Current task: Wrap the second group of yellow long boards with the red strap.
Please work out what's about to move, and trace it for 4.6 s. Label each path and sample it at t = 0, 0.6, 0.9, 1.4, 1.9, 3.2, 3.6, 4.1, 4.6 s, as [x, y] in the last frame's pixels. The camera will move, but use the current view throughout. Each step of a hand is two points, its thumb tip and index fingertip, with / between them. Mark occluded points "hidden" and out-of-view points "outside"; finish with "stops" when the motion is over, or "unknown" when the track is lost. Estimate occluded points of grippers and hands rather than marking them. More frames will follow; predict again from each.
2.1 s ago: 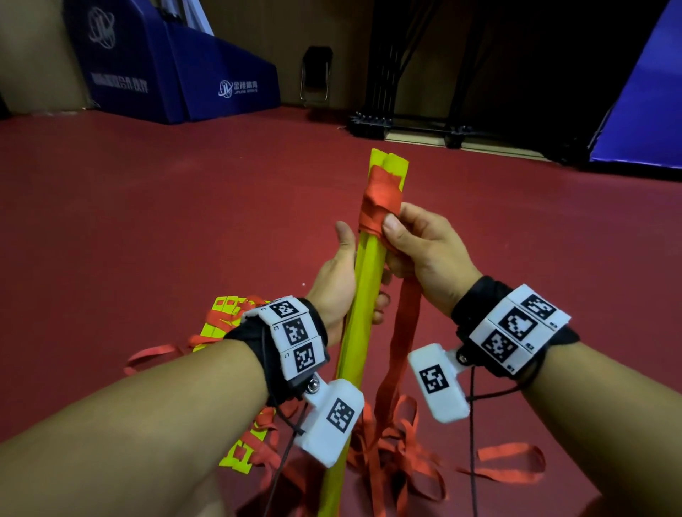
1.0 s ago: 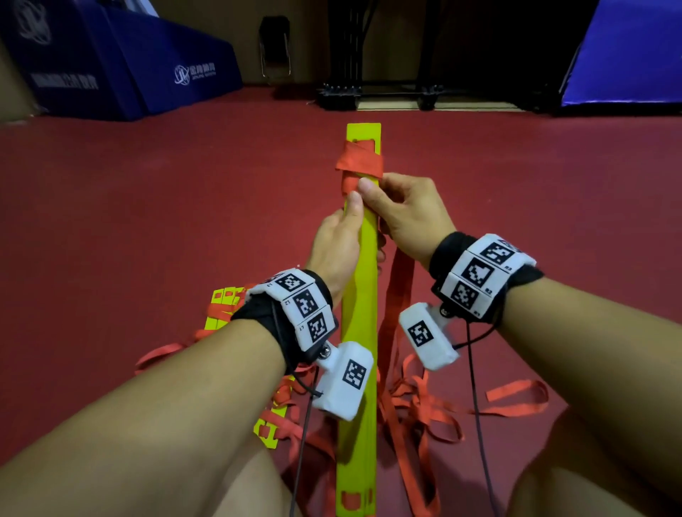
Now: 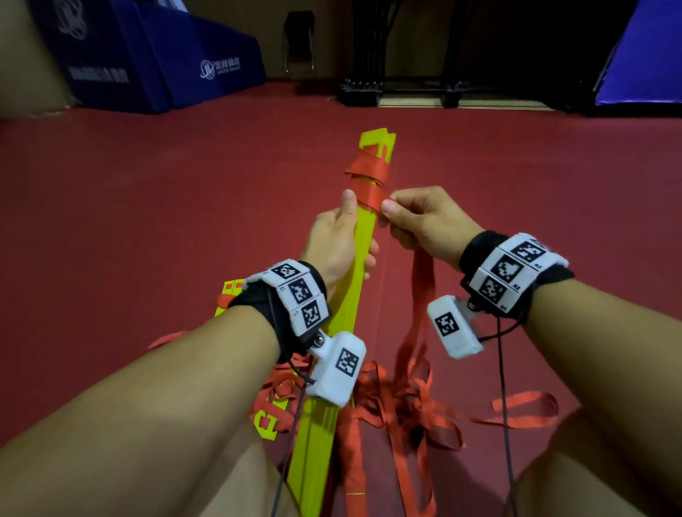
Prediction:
bundle of long yellow boards: [344, 309] [368, 301] [371, 296] [371, 300] [365, 297] [366, 278] [354, 271] [364, 274] [352, 286]
long red strap: [423, 288] [417, 282] [413, 280] [420, 278] [429, 272] [409, 270] [407, 272] [414, 281] [419, 283]
left hand: [346, 189]/[376, 226] [351, 188]/[388, 233] [352, 188]/[389, 215] [363, 198]/[386, 224] [361, 206]/[380, 220] [361, 204]/[355, 211] [351, 190]/[359, 206] [335, 191]/[382, 234] [359, 208]/[373, 216]
right hand: [381, 204]/[385, 226] [378, 204]/[368, 192] [373, 200]/[357, 206] [367, 198]/[377, 220] [378, 196]/[371, 210] [376, 201]/[369, 188] [365, 196]/[358, 177] [365, 198]/[361, 196] [367, 193]/[374, 230]

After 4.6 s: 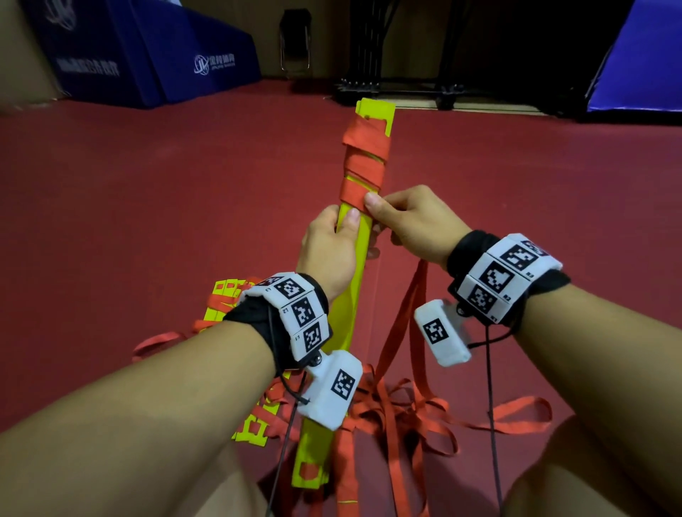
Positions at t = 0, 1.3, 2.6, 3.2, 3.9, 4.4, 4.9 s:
bundle of long yellow boards: [347, 290] [349, 294] [345, 293] [349, 290] [360, 277] [366, 276] [366, 282]
long red strap: [418, 288] [395, 282] [401, 286] [406, 282] [402, 286] [418, 287] [413, 284]
left hand: [356, 209]/[371, 218] [345, 208]/[370, 220] [329, 190]/[368, 220] [331, 183]/[361, 229] [345, 196]/[377, 234] [384, 215]/[371, 243] [370, 221]/[374, 218]
right hand: [365, 194]/[371, 232] [372, 210]/[361, 211] [361, 208]/[342, 197] [370, 209]/[370, 217] [355, 216]/[351, 206] [372, 199]/[373, 203] [383, 205]/[375, 205]

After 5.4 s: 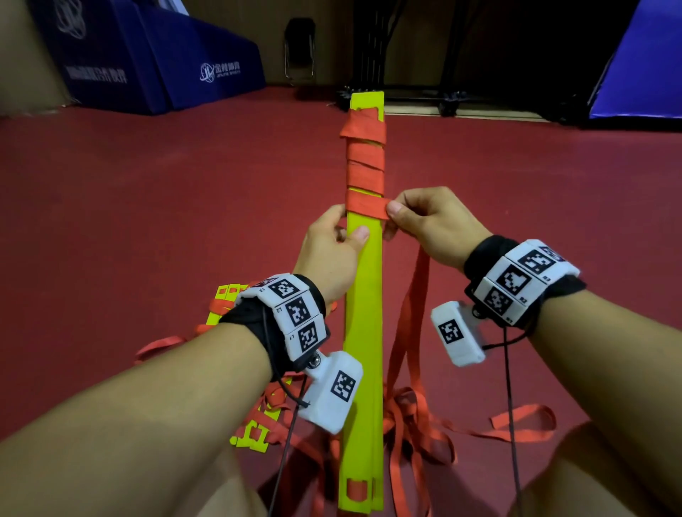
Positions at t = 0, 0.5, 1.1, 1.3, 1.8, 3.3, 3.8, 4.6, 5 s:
bundle of long yellow boards: [364, 290] [365, 290] [363, 284] [365, 284] [360, 278] [369, 270] [367, 262] [356, 277] [350, 272]
long red strap: [419, 288] [418, 283] [406, 289] [404, 288] [407, 289] [433, 289] [419, 290] [419, 289] [411, 299]
left hand: [371, 225]/[377, 213] [364, 227]/[379, 216] [389, 233]/[357, 226] [389, 224]/[373, 221] [358, 220]/[376, 221] [356, 215]/[376, 224] [364, 212]/[380, 223] [338, 201]/[366, 212] [331, 200]/[357, 219]
right hand: [385, 203]/[389, 233] [388, 211]/[392, 228] [378, 214]/[382, 226] [376, 211]/[380, 223] [373, 210]/[385, 228] [364, 219]/[373, 217] [369, 220]/[370, 220] [370, 218]/[371, 230] [351, 224]/[370, 232]

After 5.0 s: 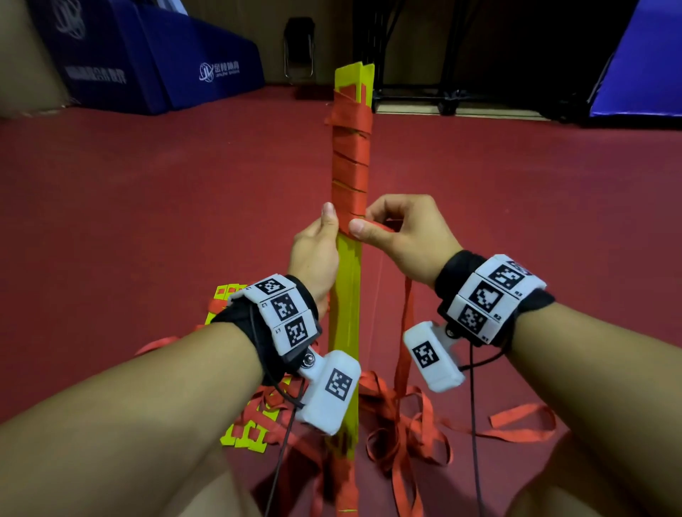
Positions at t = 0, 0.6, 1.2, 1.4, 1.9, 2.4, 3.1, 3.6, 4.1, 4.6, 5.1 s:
bundle of long yellow boards: [347, 272] [340, 277] [355, 284] [349, 287] [345, 287] [346, 285] [348, 281] [344, 279] [348, 277] [352, 273] [349, 283]
long red strap: [408, 298] [392, 300] [407, 299] [408, 299] [397, 295] [396, 295] [391, 294] [386, 294] [387, 298] stops
left hand: [328, 199]/[354, 218] [324, 206]/[352, 220] [340, 199]/[384, 233] [341, 204]/[374, 232] [328, 195]/[356, 223] [327, 194]/[352, 216] [332, 193]/[356, 227] [323, 195]/[344, 216] [334, 203]/[362, 230] [338, 210]/[360, 223] [326, 209]/[346, 218]
right hand: [347, 223]/[367, 232] [351, 232]/[359, 224] [351, 228]/[363, 224] [348, 223]/[358, 222] [359, 217]/[369, 243] [362, 216]/[366, 232] [362, 217]/[367, 239] [353, 222]/[356, 223] [346, 232]/[357, 230] [351, 224]/[367, 234] [355, 228]/[360, 238]

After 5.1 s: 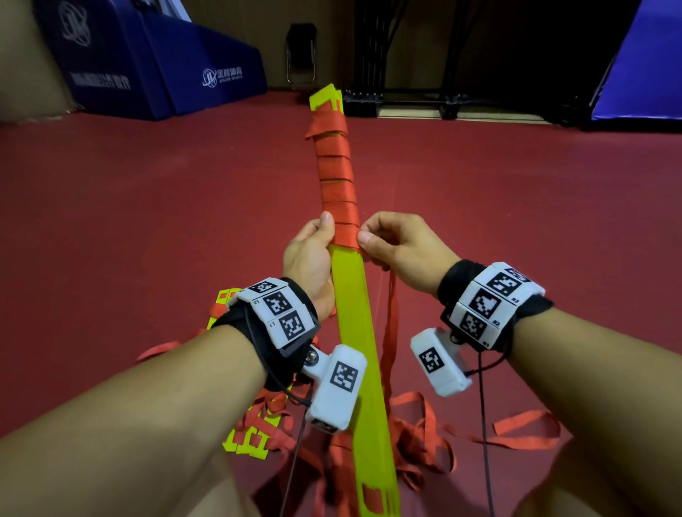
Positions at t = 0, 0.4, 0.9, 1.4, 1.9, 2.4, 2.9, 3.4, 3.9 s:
bundle of long yellow boards: [351, 290] [360, 299] [363, 303] [352, 288] [351, 288] [346, 288] [360, 270] [359, 288] [355, 283]
long red strap: [392, 307] [391, 309] [400, 308] [404, 303] [397, 298] [399, 298] [401, 297] [399, 298] [402, 291]
left hand: [328, 215]/[348, 224] [342, 216]/[365, 236] [392, 280]/[371, 238] [363, 256]/[358, 222] [361, 251]/[358, 222] [360, 250]/[356, 217] [361, 236]/[360, 223] [380, 263]/[381, 232] [367, 253]/[366, 226]
right hand: [357, 235]/[362, 244] [351, 237]/[364, 248] [365, 227]/[378, 242] [371, 232]/[381, 257] [374, 235]/[378, 244] [375, 242]/[378, 241] [375, 228]/[382, 231] [367, 221]/[377, 229] [375, 225]/[376, 238]

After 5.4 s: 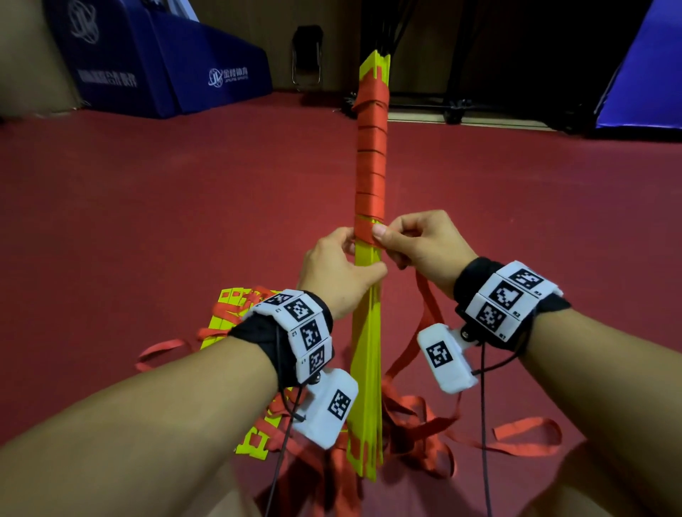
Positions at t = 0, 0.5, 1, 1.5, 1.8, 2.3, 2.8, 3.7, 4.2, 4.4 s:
bundle of long yellow boards: [368, 267] [367, 278] [369, 281] [364, 272] [361, 268] [357, 276] [364, 261] [362, 271] stops
long red strap: [429, 301] [419, 299] [414, 303] [418, 304] [421, 320] [415, 313] [401, 309] [403, 308] [412, 313] [413, 313]
left hand: [385, 261]/[375, 238] [381, 255]/[389, 230] [378, 260]/[382, 237] [366, 260]/[381, 243] [362, 258]/[370, 247] [347, 261]/[367, 243] [360, 254]/[376, 244] [368, 247]/[377, 237] [363, 240]/[364, 231] [359, 234]/[367, 226]
right hand: [371, 228]/[387, 253] [378, 236]/[377, 240] [380, 239]/[382, 246] [381, 250]/[385, 257] [381, 255]/[389, 258] [377, 244]/[379, 251] [364, 247]/[375, 254] [369, 248]/[378, 237] [377, 248]/[370, 254] [376, 241]/[377, 252]

